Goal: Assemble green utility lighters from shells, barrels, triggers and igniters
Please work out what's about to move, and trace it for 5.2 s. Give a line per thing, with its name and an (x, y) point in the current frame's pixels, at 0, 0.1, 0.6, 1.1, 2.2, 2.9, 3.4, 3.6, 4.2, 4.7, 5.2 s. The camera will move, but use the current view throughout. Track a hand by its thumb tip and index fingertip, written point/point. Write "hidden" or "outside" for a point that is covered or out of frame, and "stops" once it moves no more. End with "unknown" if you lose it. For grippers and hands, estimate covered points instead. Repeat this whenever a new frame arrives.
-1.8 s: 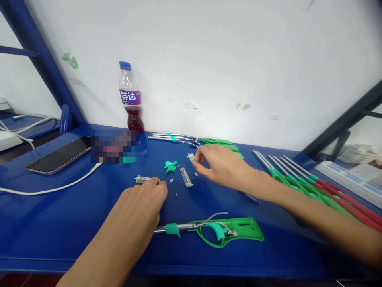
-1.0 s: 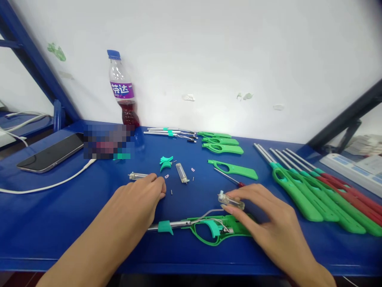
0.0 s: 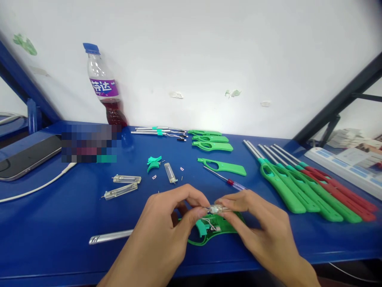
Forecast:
clear plastic fuel tank: (219, 210) (219, 210) (213, 217) (238, 200) (230, 212) (230, 213) (230, 215) (229, 215) (225, 214) (228, 215) (229, 215)
green lighter body with metal barrel: (200, 229) (200, 229) (200, 229) (200, 229) (210, 228) (211, 229) (212, 229) (211, 228) (209, 229) (212, 229) (214, 230)
left hand: (204, 206)/(211, 214) (204, 206)/(210, 214) (210, 207)/(189, 225) (200, 203)/(213, 192) (200, 210)/(205, 227) (196, 213)/(209, 224) (199, 211)/(211, 224) (203, 210)/(213, 226) (201, 208)/(209, 221) (205, 210)/(212, 224) (207, 210)/(216, 221)
right hand: (222, 209)/(222, 211) (222, 209)/(222, 211) (224, 214)/(218, 223) (233, 205)/(233, 201) (230, 213)/(226, 207) (230, 215)/(225, 208) (233, 218)/(227, 209) (234, 219)/(228, 209) (238, 216)/(230, 212) (240, 217)/(231, 215) (242, 215)/(235, 216)

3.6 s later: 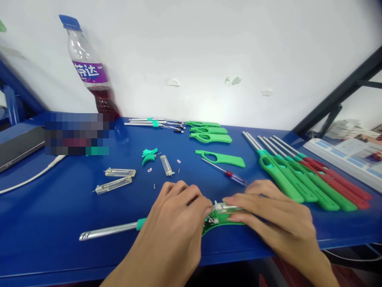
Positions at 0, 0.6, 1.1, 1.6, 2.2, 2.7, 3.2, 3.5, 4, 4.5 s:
clear plastic fuel tank: (227, 207) (223, 207) (226, 208) (228, 208) (229, 208) (228, 202) (236, 206) stops
left hand: (200, 203)/(211, 218) (198, 201)/(206, 214) (203, 203)/(210, 217) (204, 203)/(214, 214) (207, 201)/(218, 214) (203, 196)/(211, 206) (204, 199)/(215, 212) (206, 201)/(217, 212) (199, 206)/(210, 218) (201, 208)/(217, 215)
right hand: (233, 211)/(226, 201) (237, 208)/(229, 205) (239, 209)/(230, 208) (241, 208)/(234, 208) (243, 210)/(236, 210) (236, 205)/(233, 201) (237, 207)/(233, 200) (238, 209)/(234, 203) (237, 209)/(232, 202) (240, 210)/(234, 204)

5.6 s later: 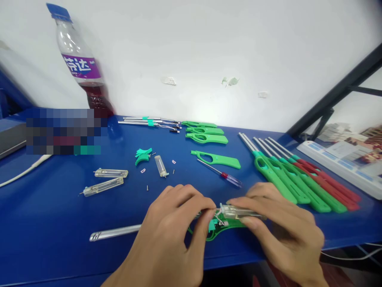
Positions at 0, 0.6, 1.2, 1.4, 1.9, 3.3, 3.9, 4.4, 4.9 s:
clear plastic fuel tank: (237, 212) (226, 212) (229, 214) (229, 214) (228, 213) (227, 217) stops
left hand: (204, 206)/(215, 215) (200, 207)/(209, 218) (195, 218)/(213, 223) (196, 218)/(213, 225) (198, 209)/(212, 215) (196, 227)/(206, 210) (200, 226)/(208, 222) (197, 229)/(211, 228) (200, 228)/(208, 229)
right hand: (240, 214)/(232, 206) (234, 214)/(228, 210) (236, 218)/(231, 211) (236, 218)/(231, 212) (234, 216)/(228, 209) (231, 218)/(219, 208) (234, 219)/(218, 211) (233, 216)/(219, 211) (232, 216)/(221, 202)

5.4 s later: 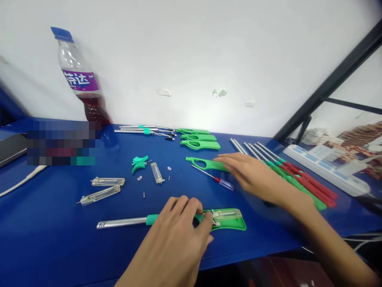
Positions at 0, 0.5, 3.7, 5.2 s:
green lighter body with metal barrel: (204, 219) (201, 223) (201, 227) (204, 227)
green half-shell cover: (212, 165) (214, 164) (220, 229) (221, 221)
left hand: (202, 229)/(212, 220) (177, 219)/(206, 201) unknown
right hand: (226, 168)/(214, 163) (230, 166)/(211, 159) (224, 243)/(208, 213) (225, 230)/(214, 210)

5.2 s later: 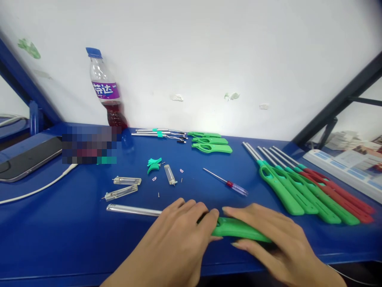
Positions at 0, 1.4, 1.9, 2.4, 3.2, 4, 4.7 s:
green lighter body with metal barrel: (217, 230) (221, 227) (225, 230) (226, 230) (228, 233) (221, 226) (230, 235)
green half-shell cover: (235, 226) (234, 221) (237, 223) (237, 225) (238, 227) (234, 220) (244, 227)
left hand: (197, 227)/(218, 214) (208, 225)/(212, 224) (223, 228)/(224, 217) (226, 228)/(230, 220) (222, 232)/(226, 225) (221, 228)/(220, 216) (223, 232)/(230, 216)
right hand: (240, 236)/(228, 215) (242, 232)/(237, 216) (243, 233)/(237, 220) (246, 234)/(238, 220) (244, 235)/(237, 222) (246, 229)/(241, 220) (245, 234)/(239, 233)

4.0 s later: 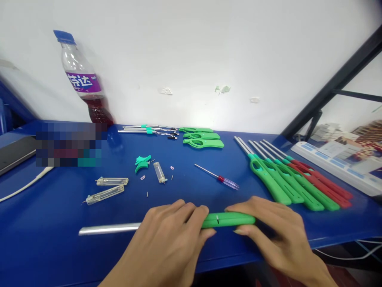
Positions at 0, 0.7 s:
green lighter body with metal barrel: (210, 223) (220, 231)
green half-shell cover: (224, 216) (233, 222)
left hand: (210, 225)/(210, 213) (212, 229)/(219, 212)
right hand: (235, 224)/(230, 215) (235, 229)/(229, 228)

